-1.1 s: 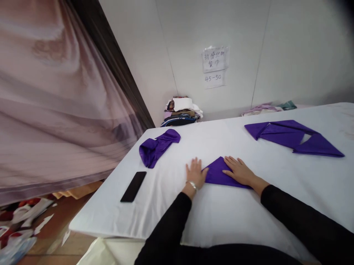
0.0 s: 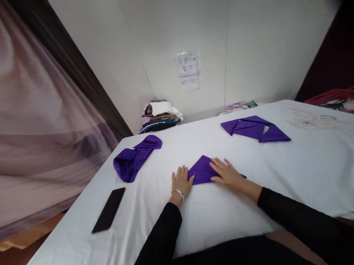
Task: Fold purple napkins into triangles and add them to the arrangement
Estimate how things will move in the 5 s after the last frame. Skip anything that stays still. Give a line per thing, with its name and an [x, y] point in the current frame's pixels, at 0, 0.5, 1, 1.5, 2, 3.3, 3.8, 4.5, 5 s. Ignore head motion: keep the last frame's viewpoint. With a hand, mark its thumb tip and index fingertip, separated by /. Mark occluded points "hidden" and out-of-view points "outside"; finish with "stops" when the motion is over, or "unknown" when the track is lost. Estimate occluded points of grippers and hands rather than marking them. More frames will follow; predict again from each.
purple cloth napkin: [203, 172] [206, 170] [207, 172] [208, 179] [210, 180] [213, 186] stops
right hand: [213, 178]/[210, 164] [228, 181]/[222, 166] [218, 194]/[211, 177] [215, 204]/[205, 189] [211, 210]/[201, 195] [218, 171]/[216, 164] [220, 168]/[218, 159] [218, 167]/[215, 161] [220, 165]/[216, 163]

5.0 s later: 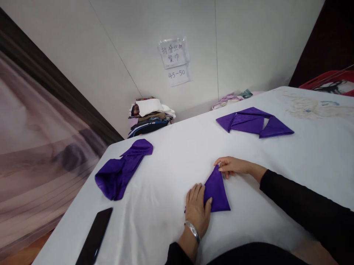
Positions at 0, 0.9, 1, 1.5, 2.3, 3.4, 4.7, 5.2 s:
left hand: [208, 199]/[205, 186] [207, 199]/[205, 186] [207, 200]/[205, 186] [207, 199]/[205, 187] [197, 202]/[196, 189] [235, 199]/[222, 177] [194, 208]/[193, 208] [193, 209]/[195, 212]
right hand: [219, 171]/[214, 167] [217, 166]/[218, 167] [216, 166]/[218, 167] [216, 167]/[218, 170] [216, 167]/[219, 168] [209, 187]/[201, 177] [209, 185]/[202, 174] [209, 186]/[203, 174]

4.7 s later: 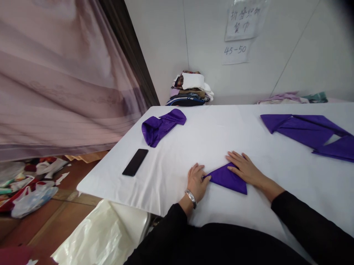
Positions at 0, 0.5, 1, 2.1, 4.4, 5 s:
left hand: [209, 177]/[209, 177] [209, 177]/[209, 181] [209, 177]/[207, 182] [235, 186]/[221, 166] [222, 182]/[214, 166] [239, 186]/[230, 165]
right hand: [228, 168]/[225, 157] [228, 168]/[225, 157] [229, 167]/[225, 157] [228, 168]/[225, 158] [233, 151]/[231, 144] [233, 148]/[233, 141]

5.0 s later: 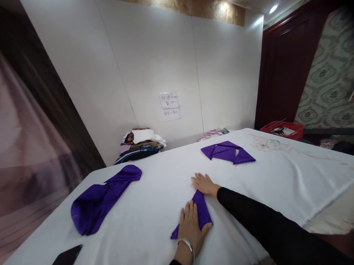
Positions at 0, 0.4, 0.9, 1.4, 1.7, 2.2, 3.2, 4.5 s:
purple cloth napkin: [197, 214] [197, 217] [195, 217] [197, 217] [197, 216] [196, 215] [188, 203] [186, 203]
left hand: [209, 223]/[195, 204] [209, 225]/[196, 205] [191, 248]/[181, 226] [208, 230]/[194, 209] unknown
right hand: [192, 185]/[191, 178] [187, 199]/[183, 192] [187, 191]/[186, 183] [187, 192]/[186, 184] unknown

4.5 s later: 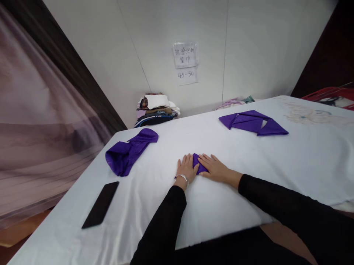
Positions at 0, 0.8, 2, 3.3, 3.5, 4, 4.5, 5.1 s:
purple cloth napkin: [199, 164] [202, 164] [219, 149] [240, 135] [239, 134] [234, 133] stops
left hand: [198, 164]/[193, 155] [195, 163]/[190, 158] [214, 156]/[219, 158] [225, 161]/[231, 158] stops
right hand: [200, 174]/[197, 158] [218, 171]/[213, 156] [235, 145]/[220, 152] [247, 133]/[249, 130] [248, 131]/[248, 130] [244, 134]/[243, 133] [249, 132]/[248, 136] [246, 140]/[238, 135]

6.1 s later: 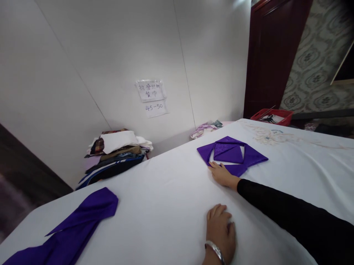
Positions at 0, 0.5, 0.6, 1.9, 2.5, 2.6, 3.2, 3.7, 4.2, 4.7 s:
purple cloth napkin: [233, 171] [226, 174] stops
right hand: [214, 174]/[208, 169] [221, 160]/[215, 153] [220, 161]/[215, 153] [217, 159]/[216, 160] [217, 162]/[212, 159] [217, 162]/[212, 155] [219, 154]/[218, 150] [211, 156]/[211, 154] [213, 154]/[213, 153] [213, 154]/[213, 152]

